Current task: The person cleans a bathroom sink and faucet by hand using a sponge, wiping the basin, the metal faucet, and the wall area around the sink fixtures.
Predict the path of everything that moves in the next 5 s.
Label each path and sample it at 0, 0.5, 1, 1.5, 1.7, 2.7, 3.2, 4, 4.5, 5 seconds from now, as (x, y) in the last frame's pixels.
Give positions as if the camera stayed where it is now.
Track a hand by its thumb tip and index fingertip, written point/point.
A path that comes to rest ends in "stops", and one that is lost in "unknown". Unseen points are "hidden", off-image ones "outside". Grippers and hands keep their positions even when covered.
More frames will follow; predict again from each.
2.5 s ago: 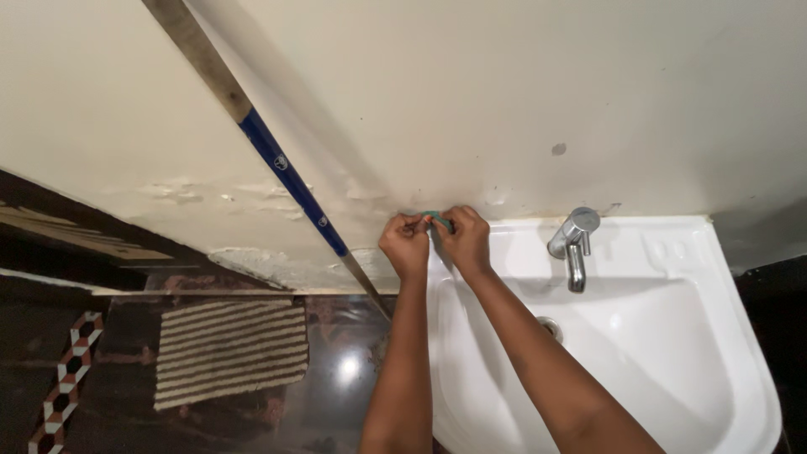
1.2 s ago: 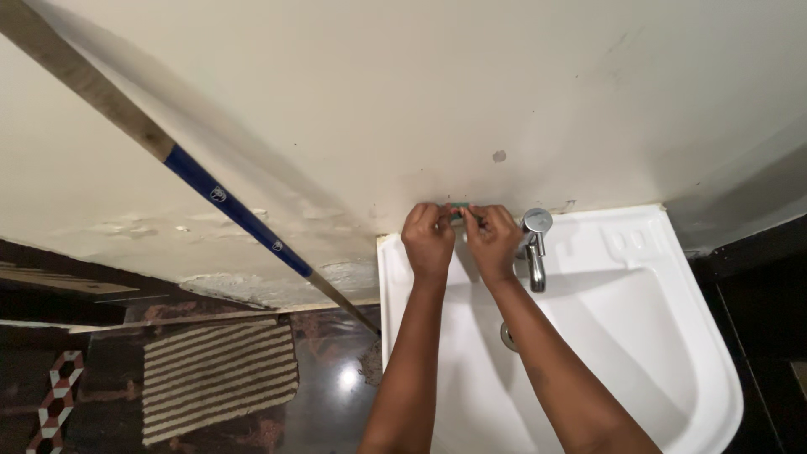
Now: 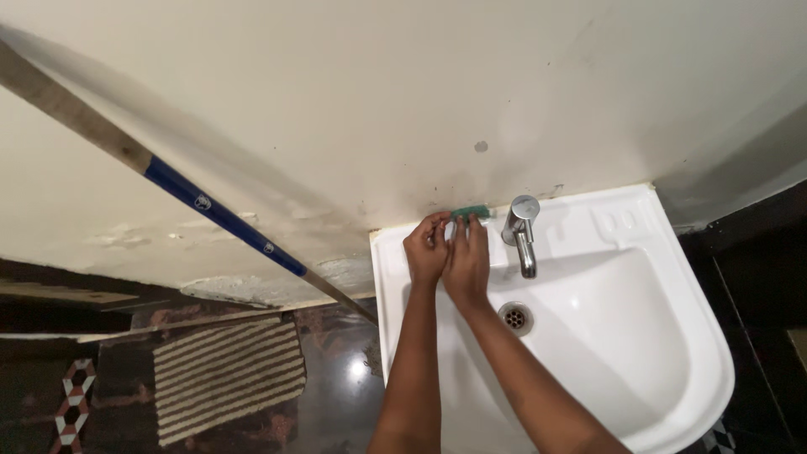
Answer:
green scouring sponge: (470, 213) (470, 216) (466, 217) (464, 213) (462, 213) (468, 208) (470, 199) (476, 200) (456, 207) (451, 206)
left hand: (441, 223)/(445, 214) (451, 224)/(451, 213) (445, 221)/(447, 210) (443, 222)/(443, 211) (443, 221)/(442, 211) (441, 246)/(443, 210) (439, 244)/(449, 210) (434, 247)/(445, 210) (432, 245)/(441, 211) (430, 240)/(439, 209)
right hand: (451, 240)/(462, 218) (450, 223)/(494, 205) (449, 226)/(476, 216) (448, 221)/(472, 210) (448, 220)/(471, 209) (451, 213)/(483, 202) (477, 204)/(478, 198) (484, 199)/(480, 202) (464, 207)/(462, 213) (461, 206)/(459, 206)

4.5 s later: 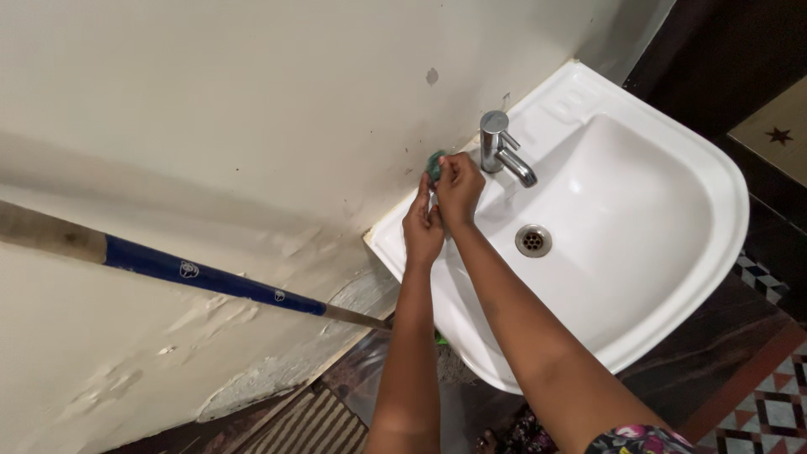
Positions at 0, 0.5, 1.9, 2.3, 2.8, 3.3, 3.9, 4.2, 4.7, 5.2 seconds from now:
green scouring sponge: (436, 164) (431, 164) (450, 177) (449, 177) (448, 167) (447, 168) (446, 169) stops
left hand: (431, 212)/(424, 174) (427, 208)/(421, 173) (442, 230)/(439, 192) (460, 235)/(437, 193) (466, 236)/(435, 192) (469, 246)/(435, 192) (470, 250)/(434, 192) stops
right hand: (443, 160)/(444, 167) (440, 159)/(438, 160) (443, 190)/(461, 157) (452, 192)/(452, 177) (457, 173)/(451, 159) (446, 177)/(449, 154) (445, 188)/(445, 165) (452, 173)/(448, 163) (447, 180)/(448, 168) (457, 199)/(442, 184)

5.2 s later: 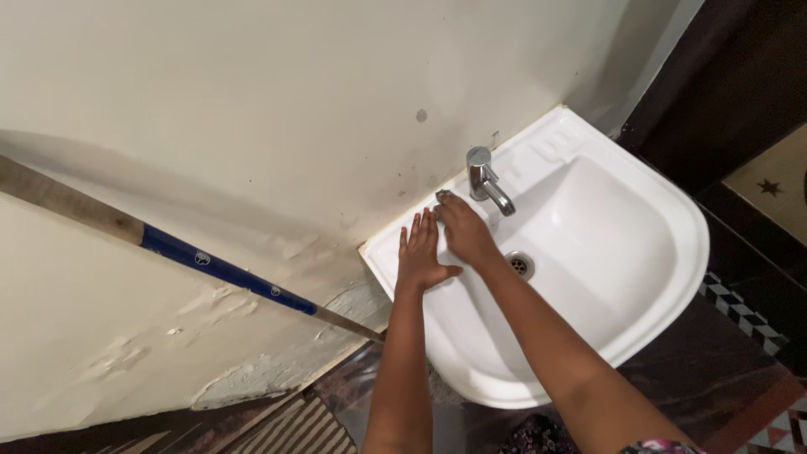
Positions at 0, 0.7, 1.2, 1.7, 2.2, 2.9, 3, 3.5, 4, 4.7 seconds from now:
green scouring sponge: (441, 197) (459, 217) (482, 212) (500, 179) (501, 184) (479, 219) (475, 214) (482, 214) (479, 198) (479, 193)
left hand: (461, 273)/(431, 212) (463, 281)/(434, 219) (482, 276)/(449, 218) (487, 253)/(459, 201) (486, 254)/(469, 195) (486, 229)/(475, 193) (483, 217)/(474, 194) (487, 208)/(471, 206) (469, 204)/(468, 192) (488, 200)/(468, 179)
right hand: (449, 220)/(437, 205) (452, 241)/(459, 212) (484, 226)/(482, 211) (507, 206)/(499, 181) (501, 209)/(501, 189) (488, 226)/(483, 210) (483, 220)/(486, 208) (502, 207)/(504, 185) (512, 205)/(497, 176) (500, 206)/(497, 178)

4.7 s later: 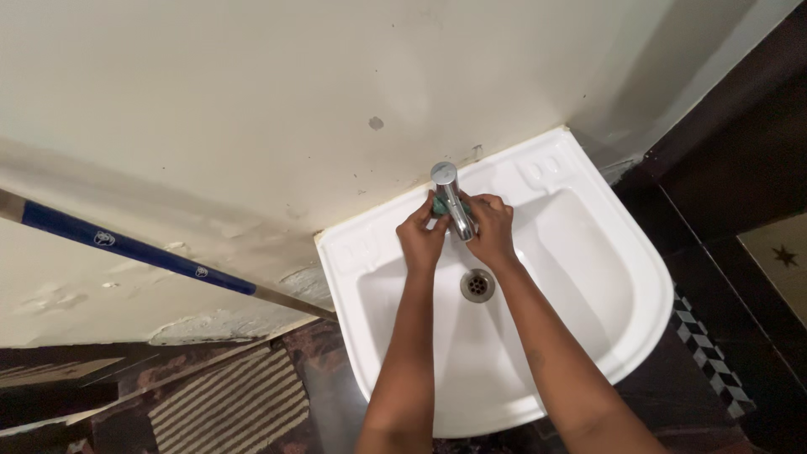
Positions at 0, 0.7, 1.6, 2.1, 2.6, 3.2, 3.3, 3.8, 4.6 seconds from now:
green scouring sponge: (440, 206) (444, 205) (461, 207) (449, 208) (452, 213) (448, 206) (449, 207) (452, 214) (451, 218)
left hand: (448, 215)/(431, 190) (445, 214)/(437, 202) (444, 214)/(440, 216) (440, 208)/(434, 210) (441, 213)/(437, 216) (441, 206)/(435, 210) (443, 206)/(436, 210) (441, 214)/(438, 214) (441, 217)/(437, 220)
right hand: (461, 222)/(462, 193) (467, 213)/(471, 202) (476, 209)/(479, 208) (473, 204)/(475, 202) (475, 207)/(477, 208) (474, 196)/(475, 196) (472, 198)/(477, 199) (473, 204)/(477, 207) (472, 208)/(474, 210)

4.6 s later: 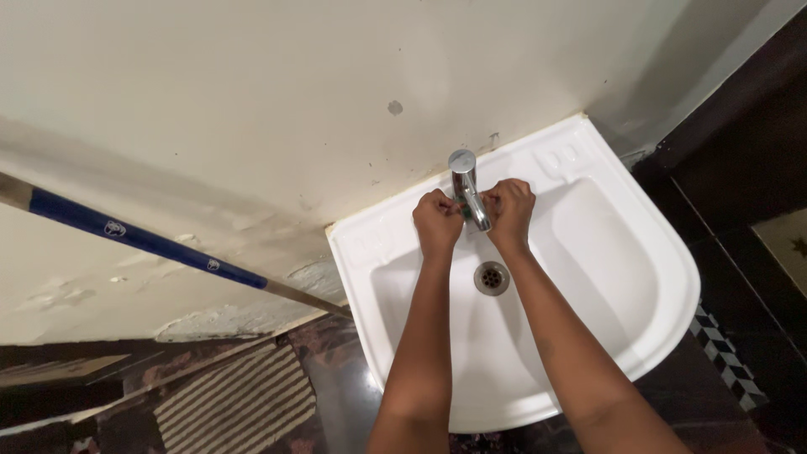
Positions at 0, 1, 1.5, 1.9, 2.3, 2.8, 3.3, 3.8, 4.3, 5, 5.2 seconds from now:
left hand: (455, 207)/(451, 210) (464, 197)/(454, 192) (457, 196)/(451, 199) (459, 198)/(451, 201) (459, 205)/(452, 207) (459, 195)/(450, 197) (461, 199)/(453, 201) (462, 206)/(454, 210) (460, 195)/(451, 196) (461, 208)/(450, 212) (459, 203)/(451, 205)
right hand: (487, 198)/(488, 201) (481, 197)/(488, 190) (483, 200)/(489, 201) (471, 204)/(491, 203) (478, 202)/(490, 200) (488, 198)/(490, 195) (472, 200)/(493, 201) (480, 204)/(491, 203) (486, 199)/(489, 197) (466, 209)/(490, 204) (474, 201)/(492, 203)

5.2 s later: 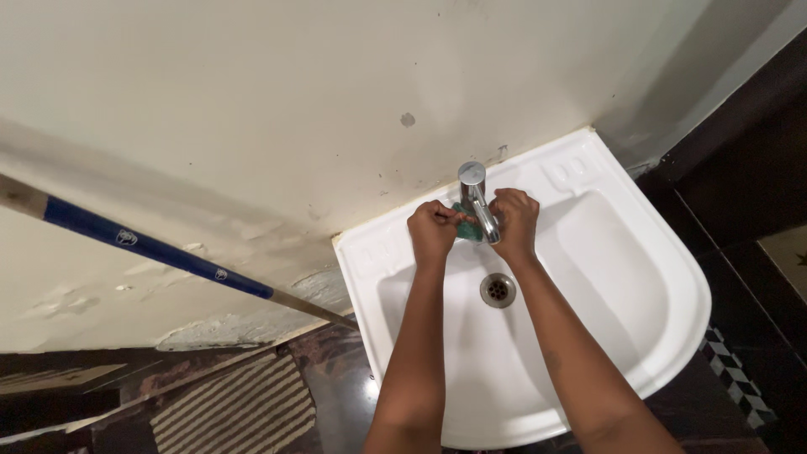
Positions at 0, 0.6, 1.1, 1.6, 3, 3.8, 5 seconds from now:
green scouring sponge: (467, 226) (463, 218) (464, 224) (464, 222) (465, 220) (469, 219) (486, 206)
right hand: (475, 213)/(493, 215) (469, 212)/(490, 217) (465, 218)/(482, 215) (472, 216)/(493, 217) (484, 215)/(492, 216) (490, 209)/(495, 208) (490, 197)/(497, 195)

